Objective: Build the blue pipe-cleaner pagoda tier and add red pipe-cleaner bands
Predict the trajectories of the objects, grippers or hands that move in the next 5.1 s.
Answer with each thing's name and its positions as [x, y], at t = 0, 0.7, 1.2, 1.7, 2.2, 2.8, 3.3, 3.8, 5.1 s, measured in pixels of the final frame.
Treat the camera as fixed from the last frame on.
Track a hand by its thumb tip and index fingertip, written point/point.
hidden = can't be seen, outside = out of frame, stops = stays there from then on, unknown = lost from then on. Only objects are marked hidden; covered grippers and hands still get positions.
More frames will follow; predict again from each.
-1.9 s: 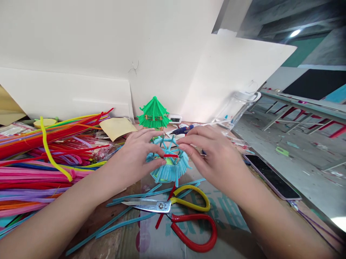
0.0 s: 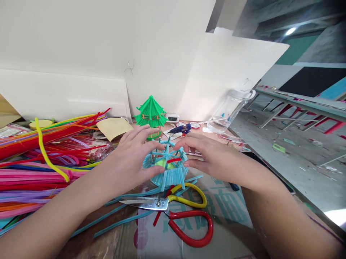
blue pipe-cleaner pagoda tier: [169, 167] [168, 159] [171, 159] [167, 160] [165, 161] [168, 159] [167, 160] [162, 161] [164, 160]
left hand: [163, 167]/[163, 151] [164, 161]/[163, 147] [171, 161]/[170, 168] [160, 161]/[164, 147] [163, 159]/[166, 154] [165, 159]/[166, 157] [165, 158]/[167, 155] [164, 157]/[166, 155] [162, 158]/[162, 149]
right hand: [186, 159]/[176, 152] [201, 132]/[194, 133] [181, 158]/[182, 165] [182, 149]/[168, 150] [176, 152]/[161, 152] [194, 135]/[190, 140] [174, 151]/[167, 148] [168, 154]/[162, 152] [182, 140]/[179, 145]

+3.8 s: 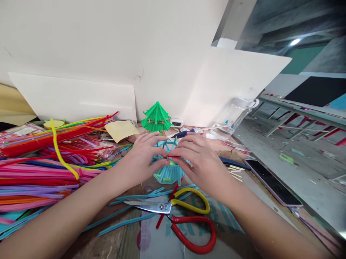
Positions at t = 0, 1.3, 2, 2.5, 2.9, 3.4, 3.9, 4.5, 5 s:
long red pipe cleaner: [170, 199] [170, 199] [170, 199] [170, 199] [184, 187] [209, 153] [198, 134] [202, 101] [210, 71]
dark blue hot glue gun: [183, 134] [183, 134] [183, 134] [183, 134] [183, 134] [183, 134] [183, 134] [183, 134] [189, 141]
left hand: [169, 161]/[171, 159] [167, 161]/[167, 153] [156, 153]/[159, 147] [157, 148]/[158, 143] [160, 147]/[162, 143] [175, 162]/[180, 160] [161, 146]/[157, 152] [158, 135]/[155, 137] [161, 138]/[158, 139]
right hand: [173, 158]/[168, 156] [187, 145]/[184, 149] [203, 150]/[198, 154] [190, 171]/[186, 168] [206, 166]/[204, 170] [236, 144]/[241, 147] [228, 128]/[229, 129] [193, 140]/[197, 129] [185, 146]/[185, 142]

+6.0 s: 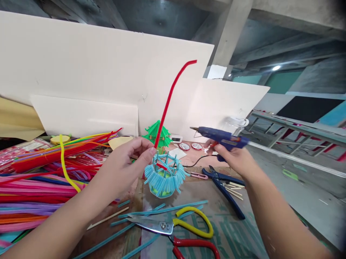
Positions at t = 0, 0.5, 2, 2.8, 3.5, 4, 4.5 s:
long red pipe cleaner: [169, 97] [173, 105] [190, 162] [175, 169] stops
dark blue hot glue gun: [223, 139] [187, 151] stops
left hand: [156, 148]/[153, 157] [159, 152]/[155, 159] [163, 164]/[166, 163] [167, 167]/[163, 169] [162, 168]/[165, 170] [166, 169]/[165, 168] [159, 163]/[163, 164]
right hand: [212, 145]/[207, 150] [187, 156]/[188, 152] [183, 165]/[177, 165] [180, 168]/[170, 169] [179, 167]/[174, 170] stops

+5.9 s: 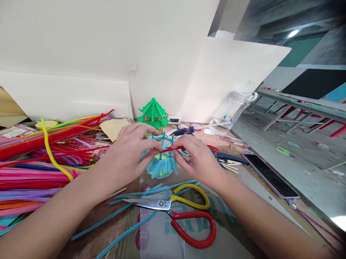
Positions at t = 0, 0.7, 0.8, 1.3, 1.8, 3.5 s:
long red pipe cleaner: [181, 148] [186, 149] [187, 148] [188, 151] [188, 152] [142, 82]
left hand: [157, 150]/[161, 152] [168, 155]/[174, 149] [169, 155]/[174, 150] [170, 158]/[175, 153] [173, 165]/[186, 165] [120, 105]/[119, 109]
right hand: [175, 151]/[173, 152] [179, 151]/[177, 154] [179, 150]/[178, 152] [178, 153]/[178, 156] [184, 151]/[183, 155] [196, 225]/[168, 197]

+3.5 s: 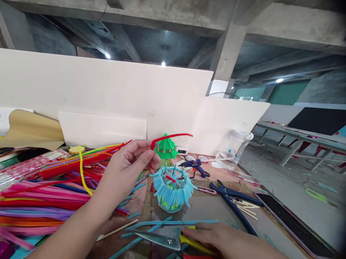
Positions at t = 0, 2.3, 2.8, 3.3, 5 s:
long red pipe cleaner: [170, 137] [199, 158] [192, 169] [192, 169] [167, 163]
short red pipe-cleaner piece: hidden hidden [182, 188] [160, 153] [158, 153]
red and yellow handled scissors: [179, 243] [207, 215] [202, 223] [198, 230] [168, 242]
left hand: [159, 150]/[154, 150] [178, 187]/[176, 190] [176, 189]/[175, 194] [160, 158]/[156, 161] [159, 155]/[154, 159]
right hand: outside/[180, 233] [203, 245]/[188, 202] unknown

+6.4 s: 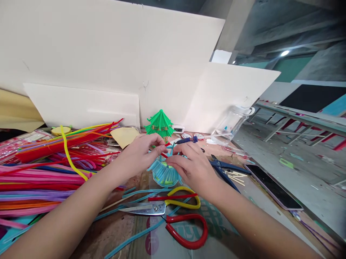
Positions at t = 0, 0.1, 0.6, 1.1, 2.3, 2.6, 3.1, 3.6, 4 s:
short red pipe-cleaner piece: [167, 145] [167, 145] [169, 152] [168, 149] [167, 145] [166, 146] [168, 152] stops
dark blue hot glue gun: [187, 140] [187, 140] [187, 140] [187, 140] [207, 134] [227, 139] [215, 162] [211, 161] [210, 161]
left hand: [167, 145]/[163, 150] [166, 146]/[163, 151] [167, 152]/[165, 155] [165, 150]/[163, 153] [166, 147]/[167, 148] [165, 148]/[162, 151] [164, 152]/[163, 154] stops
right hand: [172, 161]/[167, 163] [173, 161]/[168, 164] [173, 165]/[173, 166] [225, 145]/[222, 154] [199, 139]/[200, 142] [211, 148]/[207, 150] [205, 172]/[201, 170] [200, 169]/[209, 175] [199, 169]/[203, 173]

